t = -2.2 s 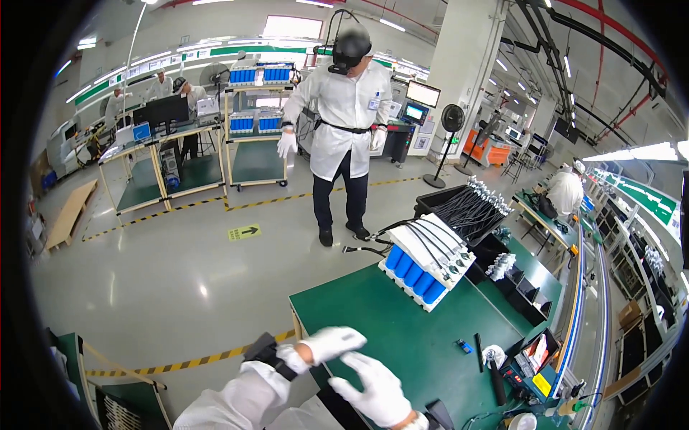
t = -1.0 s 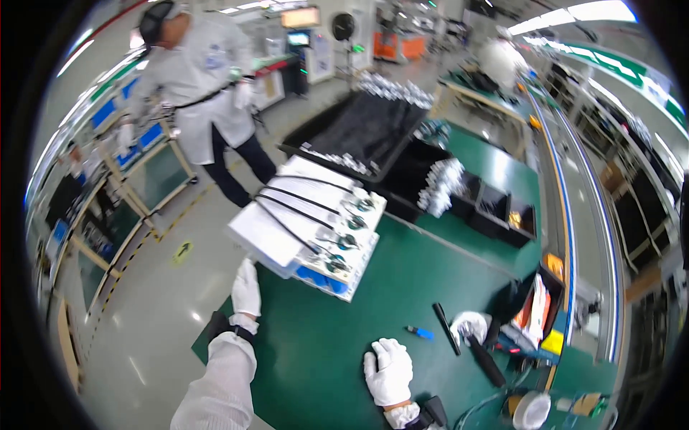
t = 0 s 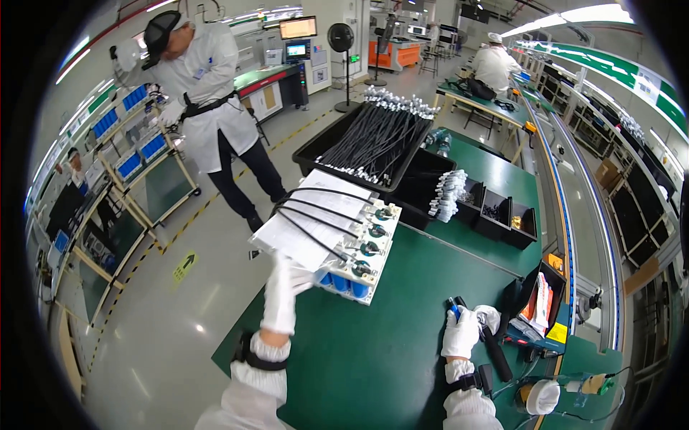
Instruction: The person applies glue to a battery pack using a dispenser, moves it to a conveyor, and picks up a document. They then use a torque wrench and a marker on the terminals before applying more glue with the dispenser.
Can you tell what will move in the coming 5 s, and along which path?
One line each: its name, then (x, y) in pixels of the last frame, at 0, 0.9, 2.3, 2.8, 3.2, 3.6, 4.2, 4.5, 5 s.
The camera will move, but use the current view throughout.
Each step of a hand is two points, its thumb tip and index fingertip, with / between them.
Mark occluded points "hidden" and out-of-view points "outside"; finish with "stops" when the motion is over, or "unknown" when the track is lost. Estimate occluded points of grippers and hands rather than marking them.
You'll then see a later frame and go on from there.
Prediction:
battery pack with blue cells and black cables: (347, 243) (347, 243) (347, 243) (347, 243) (347, 243) (347, 243) (324, 260) (326, 337) (339, 390)
paper document in clear sleeve: (312, 220) (402, 376) (407, 375) (409, 374) (434, 296) stops
small blue stamp: (453, 309) (423, 405) (416, 390) (451, 375) (496, 314) (486, 309) stops
left hand: (274, 257)/(299, 260) (395, 415)/(409, 423) (383, 417)/(373, 398) (385, 414)/(375, 393) (413, 323)/(400, 298) (268, 271)/(269, 259) (248, 269)/(256, 258) (246, 345)/(248, 326) (205, 372)/(211, 358)
right hand: (450, 313)/(458, 309) (437, 389)/(437, 387) (416, 392)/(420, 383) (451, 374)/(458, 360) (494, 325)/(506, 309) (424, 315)/(424, 304) (357, 302)/(366, 290) (366, 386)/(371, 372) (489, 365)/(500, 351)

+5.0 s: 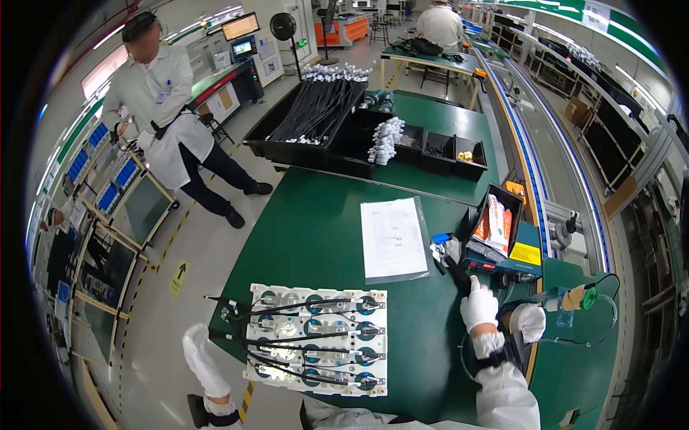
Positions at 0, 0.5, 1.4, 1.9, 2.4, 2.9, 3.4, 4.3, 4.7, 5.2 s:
battery pack with blue cells and black cables: (318, 340) (322, 335) (335, 339) stops
black-handled torque wrench: (458, 275) (491, 302) (439, 318) (447, 305) (441, 315) (444, 344) (447, 338) (446, 331) (443, 333) (477, 319)
left hand: (196, 340)/(200, 327) (250, 301)/(255, 291) (234, 315)/(250, 335) stops
right hand: (466, 298)/(474, 283) (470, 325)/(475, 316) (451, 337)/(461, 334) (466, 310)/(470, 306) (454, 323)/(468, 322) (453, 353)/(466, 352) (463, 342)/(472, 340) (468, 334)/(470, 327) (469, 337)/(473, 331) (459, 332)/(465, 324)

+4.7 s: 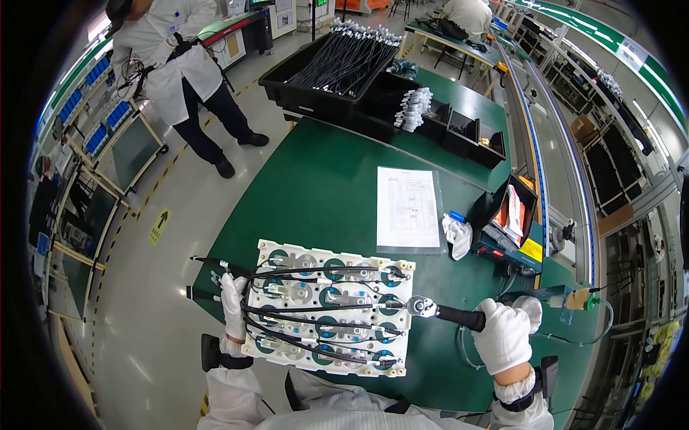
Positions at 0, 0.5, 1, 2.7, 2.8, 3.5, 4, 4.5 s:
black-handled torque wrench: (454, 315) (495, 305) (460, 334) (465, 283) stops
black marker pen: hidden hidden hidden hidden hidden hidden (431, 207) (452, 207)
left hand: (224, 275)/(237, 293) (224, 273)/(240, 296) (223, 272)/(241, 284) (214, 272)/(238, 287) (212, 272)/(235, 287) (276, 183)/(267, 163) (280, 234)/(281, 232) (296, 249)/(301, 229)
right hand: (478, 322)/(485, 316) (474, 316)/(483, 309) (473, 336)/(477, 330) (458, 300)/(473, 285) (462, 296)/(478, 280) (430, 319)/(433, 311) (413, 242)/(424, 228) (450, 224)/(447, 220)

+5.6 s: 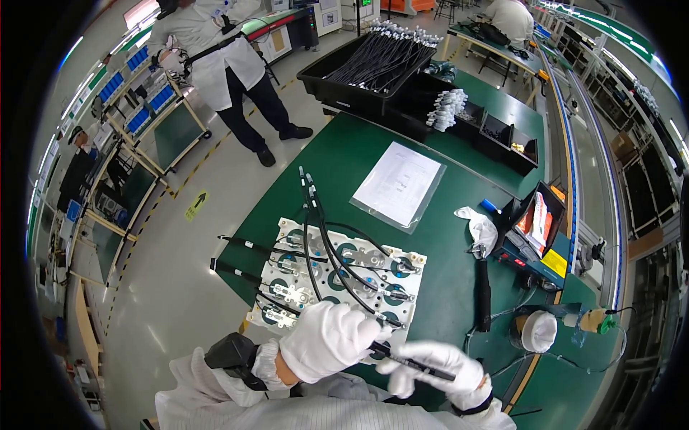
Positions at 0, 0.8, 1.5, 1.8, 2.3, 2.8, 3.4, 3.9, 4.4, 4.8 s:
black-handled torque wrench: (482, 290) (482, 290) (482, 290) (482, 290) (482, 290) (482, 290) (504, 285) (463, 288) (458, 260) (458, 273)
black marker pen: (415, 363) (453, 297) (449, 318) (448, 323) (443, 350) (456, 361) (487, 321) (480, 317) (483, 279) (480, 298)
black marker cap: (377, 347) (341, 325) (341, 324) stops
left hand: (374, 337)/(368, 331) (354, 310)/(336, 314) (356, 313)/(339, 312) (355, 313)/(338, 312) (354, 312)/(338, 310) (356, 309)/(337, 311) (358, 308)/(342, 308) (358, 310)/(345, 306) (359, 307)/(338, 311) (357, 308)/(339, 310)
right hand: (411, 366)/(385, 351) (424, 267)/(421, 270) (407, 294)/(417, 306) (402, 303)/(414, 316) (397, 329)/(409, 343) (428, 347)/(426, 348) (492, 309)/(502, 303) (477, 310)/(478, 302) (480, 267)/(476, 259) (474, 288)/(473, 278)

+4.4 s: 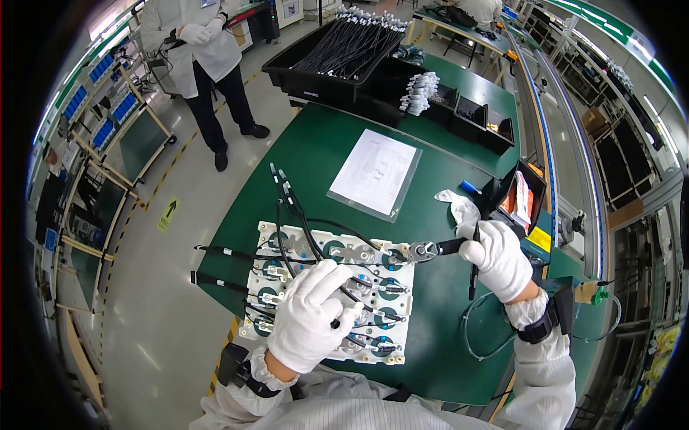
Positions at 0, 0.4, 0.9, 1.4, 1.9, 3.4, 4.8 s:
black-handled torque wrench: (449, 247) (451, 260) (448, 249) (447, 253) (445, 272) (444, 317) (481, 273)
black marker pen: (475, 263) (474, 283) (471, 262) (469, 268) (450, 309) (464, 331) (478, 322)
right hand: (471, 252)/(466, 244) (467, 274)/(465, 264) (465, 258)/(462, 257) (460, 267)/(457, 262) (447, 296)/(443, 290) (458, 329)/(455, 326) (473, 302)/(477, 301)

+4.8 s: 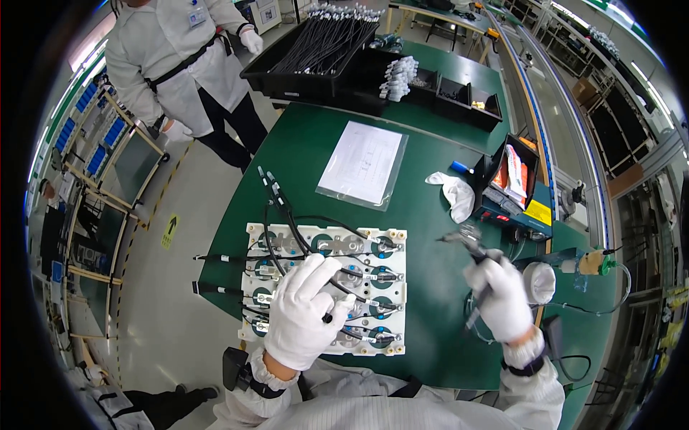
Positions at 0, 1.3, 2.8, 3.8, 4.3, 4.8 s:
black marker pen: (480, 303) (445, 253) (446, 286) (448, 310) (449, 314) (447, 334)
black marker cap: (327, 318) (316, 320) (313, 320) stops
left hand: (346, 300)/(325, 310) (337, 302)/(319, 308) (332, 302)/(311, 314) stops
right hand: (473, 283)/(476, 282) (410, 236)/(413, 251) (420, 264)/(418, 281) (419, 293)/(419, 306) (414, 297)/(417, 312) (415, 321)/(417, 334)

